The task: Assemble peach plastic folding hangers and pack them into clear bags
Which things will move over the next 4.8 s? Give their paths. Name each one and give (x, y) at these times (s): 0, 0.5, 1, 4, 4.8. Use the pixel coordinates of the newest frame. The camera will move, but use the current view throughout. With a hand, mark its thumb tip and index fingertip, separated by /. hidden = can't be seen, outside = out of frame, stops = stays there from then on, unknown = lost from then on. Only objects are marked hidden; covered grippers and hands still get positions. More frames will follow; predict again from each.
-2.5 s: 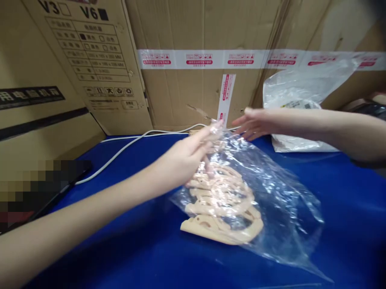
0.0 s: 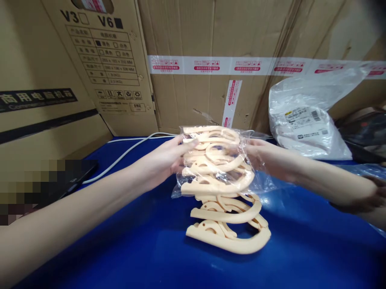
clear plastic bag: (218, 162) (199, 149) (178, 134) (337, 196) (337, 196)
stack of peach folding hangers: (216, 161) (231, 188) (236, 203) (237, 210) (237, 210)
peach folding hanger: hidden hidden hidden (221, 166) (245, 141)
right hand: (226, 148)/(216, 148) (237, 169)/(235, 152) (234, 171)/(236, 165) unknown

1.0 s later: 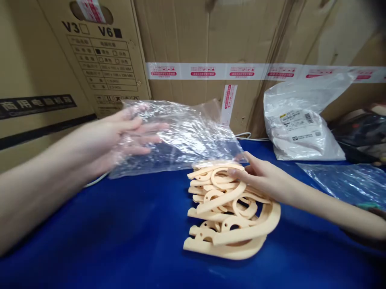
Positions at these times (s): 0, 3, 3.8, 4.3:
clear plastic bag: (176, 138) (333, 196) stops
peach folding hanger: hidden (218, 168) (241, 143) (261, 125)
small peach hanger end piece: hidden hidden (204, 122) (192, 136)
left hand: (142, 124)/(145, 110) (209, 166)/(210, 163) (214, 107)/(214, 117) (198, 129)/(195, 134)

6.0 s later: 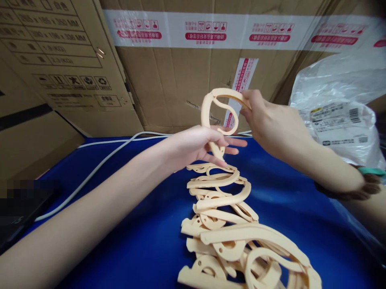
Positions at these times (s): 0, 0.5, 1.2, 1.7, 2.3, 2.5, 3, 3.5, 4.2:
peach folding hanger: (218, 108) (211, 114) (211, 128) (221, 133) (232, 117) (234, 116) (239, 117) (236, 126) (263, 114)
peach hanger arm: hidden hidden (238, 131) (249, 148) stops
peach hanger hook: hidden hidden hidden hidden (209, 137) (210, 139) (211, 141) (220, 143) (213, 150)
left hand: (231, 147)/(243, 137) (213, 129)/(231, 123) (213, 139)/(218, 135) (213, 119)/(214, 127) (211, 118)/(210, 132) (211, 121)/(207, 132) (212, 121)/(211, 134) (222, 122)/(219, 136) (192, 151)/(180, 151)
right hand: (243, 116)/(239, 103) (246, 113)/(240, 103) (240, 134)/(242, 137) (221, 130)/(223, 143) (238, 118)/(236, 120) (241, 116)/(238, 122) (241, 119)/(238, 121) (237, 127)/(239, 135) (252, 104)/(249, 108)

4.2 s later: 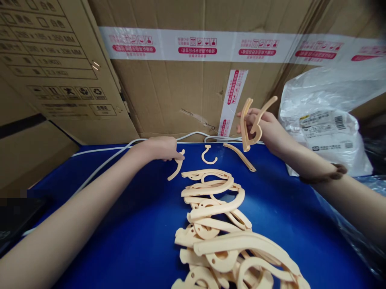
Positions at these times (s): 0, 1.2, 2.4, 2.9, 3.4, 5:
peach folding hanger: (252, 124) (214, 136) (242, 148) (243, 153) stops
small peach hanger end piece: hidden (196, 148) (176, 141) (171, 151) (170, 146) (170, 146)
left hand: (187, 159)/(174, 160) (207, 130)/(209, 142) (188, 136)/(185, 144) (175, 128)/(176, 136) (152, 121)/(151, 136) unknown
right hand: (243, 115)/(240, 118) (227, 141)/(226, 141) (250, 152)/(242, 154) (249, 120)/(243, 123) (248, 140)/(248, 138) (263, 135)/(259, 136)

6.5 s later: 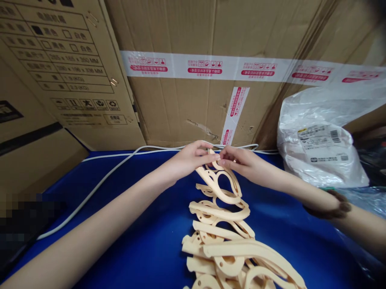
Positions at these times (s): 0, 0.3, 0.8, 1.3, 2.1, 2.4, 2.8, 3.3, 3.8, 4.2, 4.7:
peach folding hanger: (222, 178) (229, 172) (285, 168) (247, 161) (207, 155) (198, 163) (204, 167) (206, 168) (236, 146) (240, 140) (272, 165)
peach hanger arm: hidden hidden hidden hidden (235, 140) (242, 156) (246, 164) (245, 166) (247, 166) stops
peach hanger hook: hidden hidden hidden hidden hidden hidden hidden hidden (212, 144) (216, 154) (208, 159)
left hand: (216, 155)/(216, 153) (213, 143)/(215, 153) (201, 135)/(197, 147) (206, 141)/(210, 157) (213, 170)/(215, 159) (209, 141)/(209, 155) (219, 150)/(210, 158) (211, 154)/(208, 156) (218, 128)/(219, 141) (216, 142)/(213, 157) (208, 154)/(204, 164)
right hand: (218, 163)/(220, 166) (220, 147)/(221, 149) (224, 135)/(224, 146) unknown

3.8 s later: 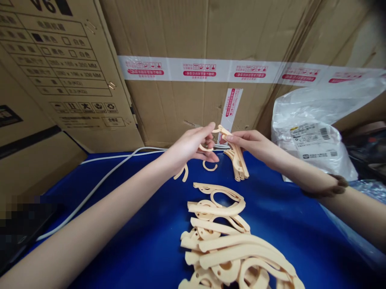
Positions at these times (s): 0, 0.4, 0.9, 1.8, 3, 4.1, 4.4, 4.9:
small peach hanger end piece: (185, 173) (185, 173) hidden hidden (191, 175) (182, 156) hidden hidden
small peach hanger end piece: (179, 174) (179, 174) hidden hidden (187, 168) (172, 158) hidden hidden
peach folding hanger: (229, 144) (233, 138) (264, 162) (215, 148) (246, 163) (239, 156) stops
peach hanger hook: (206, 143) (210, 152) (204, 158) (209, 162) stops
peach folding hanger: (219, 193) (219, 193) (219, 193) (219, 193) (219, 193) (215, 181) (224, 167) (234, 171)
left hand: (212, 128)/(213, 140) (211, 141)/(208, 155) (205, 153)/(201, 163) (210, 148)/(217, 152) (196, 164)/(196, 155) (205, 179)/(207, 179) (214, 155)/(215, 153) (212, 137)/(215, 141)
right hand: (223, 137)/(220, 147) (232, 136)/(228, 138) (236, 131)/(232, 140) (226, 151)/(226, 152) (250, 164)/(246, 165) (218, 179)/(216, 179) (217, 159)/(213, 165) (219, 141)/(220, 147)

